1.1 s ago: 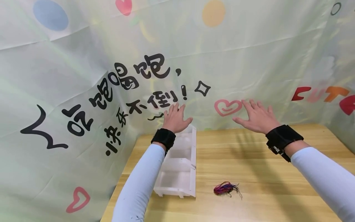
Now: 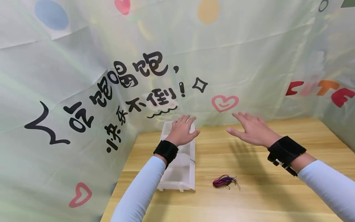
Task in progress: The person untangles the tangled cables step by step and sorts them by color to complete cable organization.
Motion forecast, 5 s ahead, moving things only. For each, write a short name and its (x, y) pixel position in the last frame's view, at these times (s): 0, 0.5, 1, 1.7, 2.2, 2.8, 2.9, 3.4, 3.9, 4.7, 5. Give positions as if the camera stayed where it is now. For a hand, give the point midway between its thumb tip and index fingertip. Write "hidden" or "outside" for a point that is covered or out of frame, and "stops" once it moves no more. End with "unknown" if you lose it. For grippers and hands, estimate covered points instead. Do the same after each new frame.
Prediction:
bundle of multicolored wires: (225, 181) (225, 181) (225, 181) (225, 181) (225, 181) (225, 179) (225, 179) (225, 174) (222, 157) (219, 148) (217, 150)
left hand: (201, 125) (203, 134) (208, 142) (215, 156) (221, 168) (224, 182) (223, 184) (221, 176) (224, 161) (221, 140) (224, 141)
right hand: (234, 123) (232, 129) (230, 131) (229, 136) (229, 142) (230, 146) (229, 147) (228, 151) (225, 160) (222, 152) (220, 153)

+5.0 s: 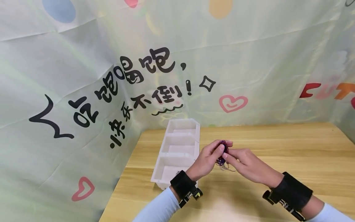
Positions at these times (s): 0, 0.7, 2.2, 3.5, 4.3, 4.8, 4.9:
bundle of multicolored wires: (223, 153) (221, 154) (219, 151) (190, 170) (184, 174) stops
thin black wire: hidden hidden hidden (196, 130) (176, 147) (171, 152) (171, 152)
left hand: (231, 144) (229, 142) (223, 150) (196, 162) (192, 167) stops
right hand: (226, 156) (228, 146) (225, 149) (222, 131) (187, 147) stops

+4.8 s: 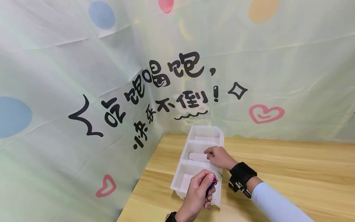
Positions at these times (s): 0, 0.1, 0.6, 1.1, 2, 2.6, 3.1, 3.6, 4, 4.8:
bundle of multicolored wires: (211, 186) (211, 185) (215, 186) (220, 186) (228, 183) (225, 182) (231, 184) (210, 186) (223, 196) (224, 200)
thin red wire: hidden hidden hidden hidden hidden (240, 178) (242, 184) (272, 140) (243, 150) (204, 176)
left hand: (219, 181) (219, 180) (223, 176) (230, 175) (241, 178) (239, 188) (242, 190) (222, 192) (235, 205) (238, 207)
right hand: (210, 156) (210, 154) (218, 158) (229, 164) (238, 181) (247, 180) (245, 186) (297, 148) (274, 154) (223, 172)

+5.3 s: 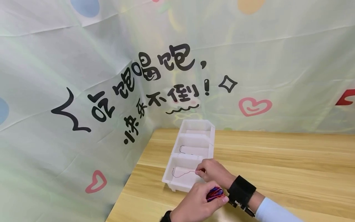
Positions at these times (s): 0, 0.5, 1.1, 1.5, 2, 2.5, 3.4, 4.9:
bundle of multicolored wires: (215, 194) (215, 196) (215, 192) (216, 190) (215, 188) (216, 184) (216, 183) (216, 181)
left hand: (229, 200) (229, 201) (228, 198) (230, 198) (228, 194) (229, 190) (230, 188) (224, 187)
right hand: (200, 175) (196, 184) (206, 174) (214, 176) (224, 178) (229, 178) (228, 186) (243, 175)

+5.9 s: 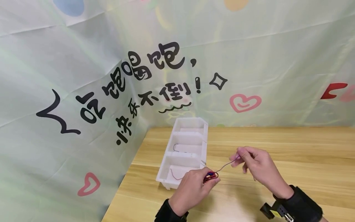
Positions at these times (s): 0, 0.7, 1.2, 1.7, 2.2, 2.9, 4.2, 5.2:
bundle of multicolored wires: (210, 177) (217, 179) (212, 183) (211, 183) (209, 182) (204, 182) (208, 182) (211, 179)
thin blue-purple wire: hidden (238, 159) (230, 149) (211, 138) (190, 127) (186, 120) (193, 131) (193, 131)
left hand: (222, 181) (229, 184) (224, 186) (223, 187) (221, 185) (216, 186) (220, 186) (223, 182)

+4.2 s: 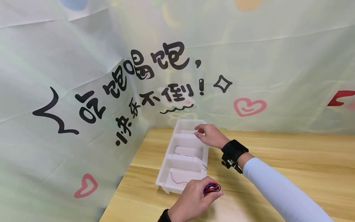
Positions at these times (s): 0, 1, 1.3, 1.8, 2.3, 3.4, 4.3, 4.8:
bundle of multicolored wires: (211, 189) (214, 186) (212, 183) (209, 180) (207, 177) (205, 178) (186, 174) (186, 176)
thin red wire: hidden hidden hidden hidden hidden (217, 173) (227, 161) (227, 154)
left hand: (224, 193) (227, 189) (226, 186) (222, 182) (219, 181) (216, 182) (197, 177) (196, 179)
right hand: (198, 132) (202, 144) (204, 148) (208, 156) (210, 166) (222, 175) (249, 166) (249, 159)

